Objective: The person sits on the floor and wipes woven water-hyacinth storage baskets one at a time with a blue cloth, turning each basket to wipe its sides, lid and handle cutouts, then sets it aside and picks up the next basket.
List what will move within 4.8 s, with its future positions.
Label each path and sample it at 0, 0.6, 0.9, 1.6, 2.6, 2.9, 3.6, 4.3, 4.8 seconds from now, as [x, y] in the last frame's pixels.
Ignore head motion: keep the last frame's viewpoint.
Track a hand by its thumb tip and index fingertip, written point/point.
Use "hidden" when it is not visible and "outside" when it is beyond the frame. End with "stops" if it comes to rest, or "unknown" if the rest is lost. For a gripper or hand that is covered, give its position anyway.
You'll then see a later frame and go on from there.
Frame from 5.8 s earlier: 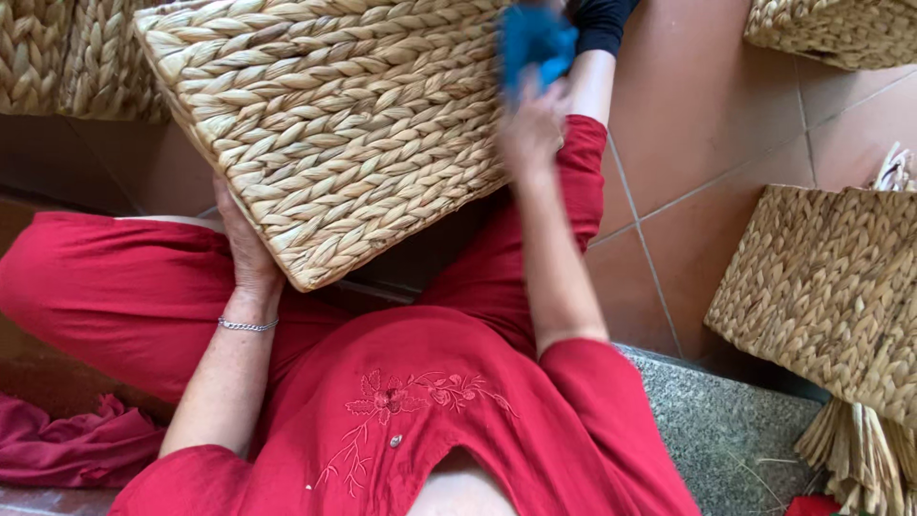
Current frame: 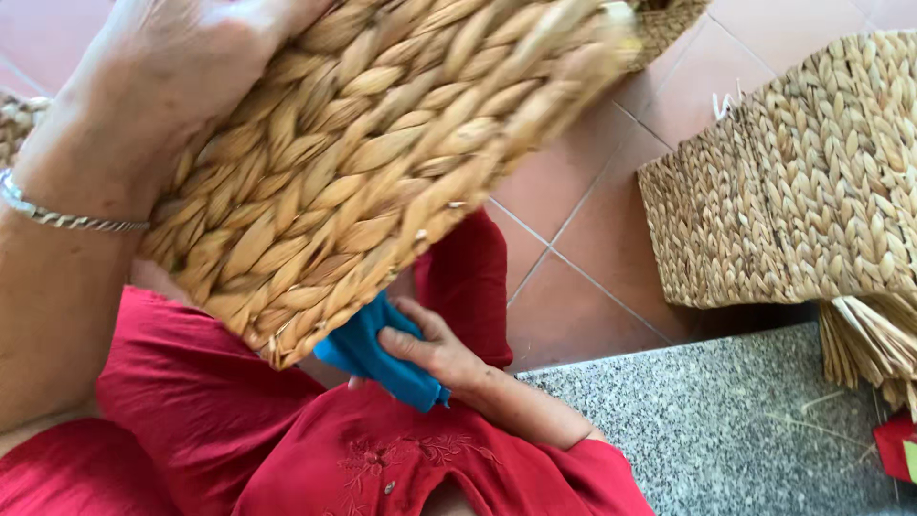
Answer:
woven water-hyacinth basket: hidden [310, 189] [334, 192] [345, 173] [335, 145] [325, 145] [139, 169] [230, 121] [228, 132]
blue cloth: [375, 351] [475, 237] [343, 121] [387, 45] [261, 168] [276, 176] [76, 252] [192, 44] outside
right hand: [388, 333]/[366, 316] [473, 262]/[478, 240] [401, 190]/[386, 152] [419, 108]/[420, 76] [334, 211]/[312, 182] [333, 233]/[306, 208] [181, 280]/[124, 269] [283, 130]/[234, 97] [278, 10]/outside

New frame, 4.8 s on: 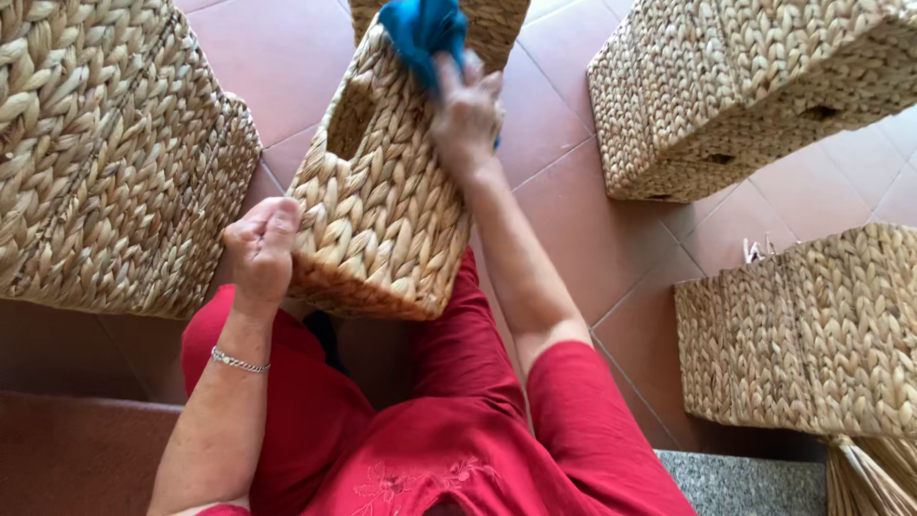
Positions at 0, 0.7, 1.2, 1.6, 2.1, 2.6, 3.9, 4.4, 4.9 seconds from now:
woven water-hyacinth basket: [384, 179] [380, 178] [360, 173] [367, 151] [371, 182] [378, 196] [381, 175] [393, 161] [387, 161]
blue cloth: [424, 34] [420, 41] [411, 65] [294, 264] [400, 73] [464, 106] [456, 60] [317, 209] [400, 96]
left hand: [285, 204]/[293, 222] [263, 203]/[273, 233] [243, 198]/[253, 231] [233, 195]/[243, 239] [249, 203]/[262, 234] [256, 192]/[258, 232] [277, 178]/[283, 210] stops
right hand: [449, 104]/[429, 67] [442, 113]/[430, 78] [441, 135]/[425, 104] [369, 273]/[339, 251] [436, 141]/[416, 96] [470, 115]/[472, 112] [468, 102]/[463, 66] [395, 234]/[367, 214] [436, 166]/[421, 125]

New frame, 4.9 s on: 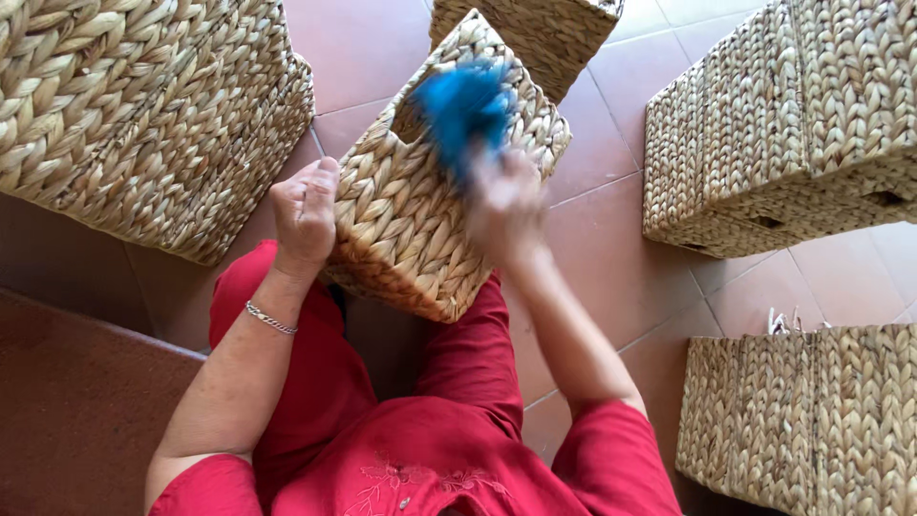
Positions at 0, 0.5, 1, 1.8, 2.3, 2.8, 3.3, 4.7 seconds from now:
woven water-hyacinth basket: [437, 172] [435, 169] [442, 175] [428, 177] [452, 173] [435, 164] [427, 173] [335, 301]
blue cloth: [464, 112] [554, 54] [410, 132] [535, 92] [376, 224] [413, 192] [540, 89] [467, 218]
left hand: [327, 163]/[332, 197] [356, 172]/[360, 190] [334, 170]/[344, 201] [339, 179]/[345, 195] [327, 179]/[338, 211] [309, 168]/[317, 192] [321, 170]/[330, 192] [417, 136]/[396, 160]
right hand: [483, 186]/[478, 145] [546, 119]/[549, 75] [464, 186]/[441, 160] [526, 152]/[531, 123] [433, 264]/[416, 239] [461, 243]/[445, 210] [533, 154]/[529, 123] [479, 278]/[484, 252]

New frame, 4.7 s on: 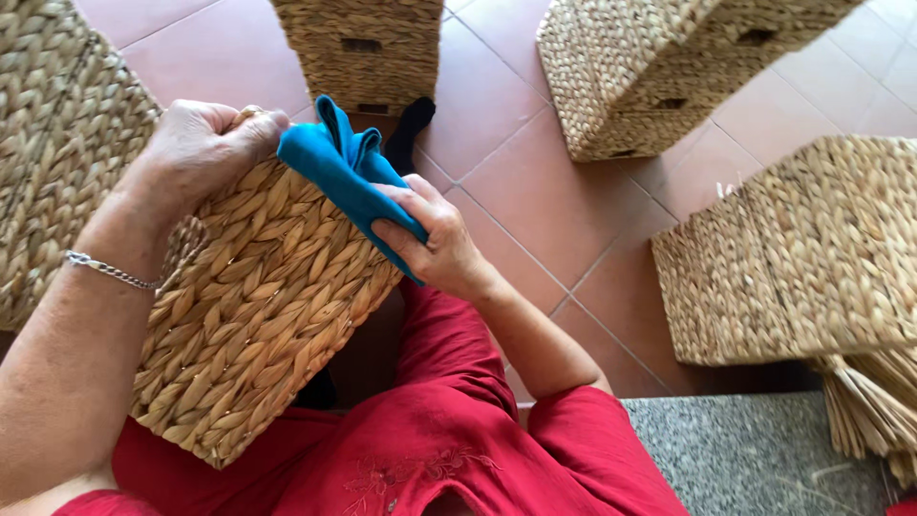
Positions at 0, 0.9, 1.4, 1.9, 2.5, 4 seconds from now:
woven water-hyacinth basket: [265, 301] [423, 210] [426, 241] [414, 254] [416, 244] [420, 220]
blue cloth: [344, 172] [367, 239] [330, 289] [486, 174] [539, 148] [489, 141]
left hand: [275, 118]/[272, 150] [285, 252]/[292, 261] [305, 262]/[306, 281] [301, 260]/[311, 276] [314, 251]/[314, 269] [330, 217]/[330, 230]
right hand: [380, 224]/[375, 199] [421, 276]/[406, 254] [385, 320]/[366, 303] [495, 177]/[490, 155] [528, 183]/[528, 160] [484, 197]/[482, 182]

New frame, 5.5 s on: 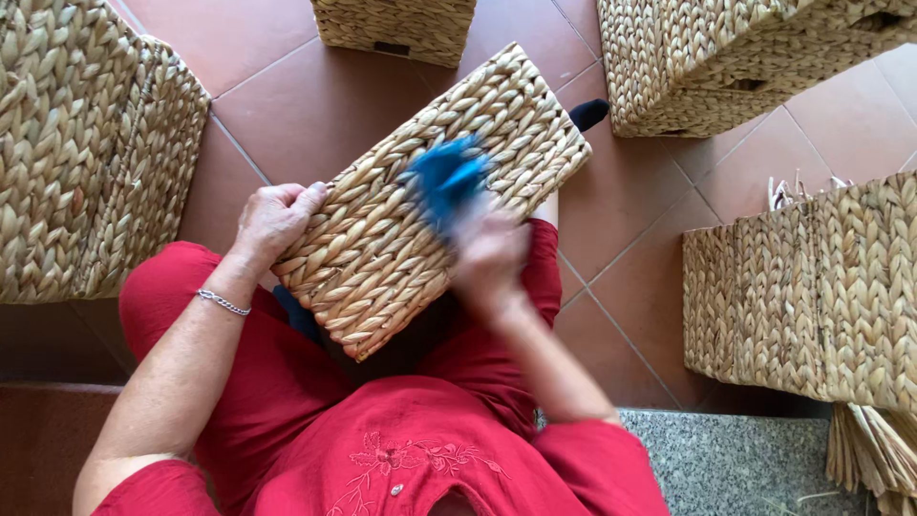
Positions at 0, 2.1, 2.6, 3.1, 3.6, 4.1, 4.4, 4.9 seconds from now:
woven water-hyacinth basket: [427, 204] [400, 184] [400, 184] [419, 184] [413, 184] [413, 187] [414, 182] [406, 186]
blue cloth: [449, 181] [466, 109] [484, 95] [285, 256] [454, 77] [499, 90] [398, 142] [513, 44]
right hand: [472, 238]/[467, 225] [485, 165]/[484, 150] [500, 148]/[492, 138] [346, 269]/[328, 256] [467, 135]/[462, 120] [511, 150]/[507, 135] [435, 205]/[426, 201] [515, 96]/[505, 79]

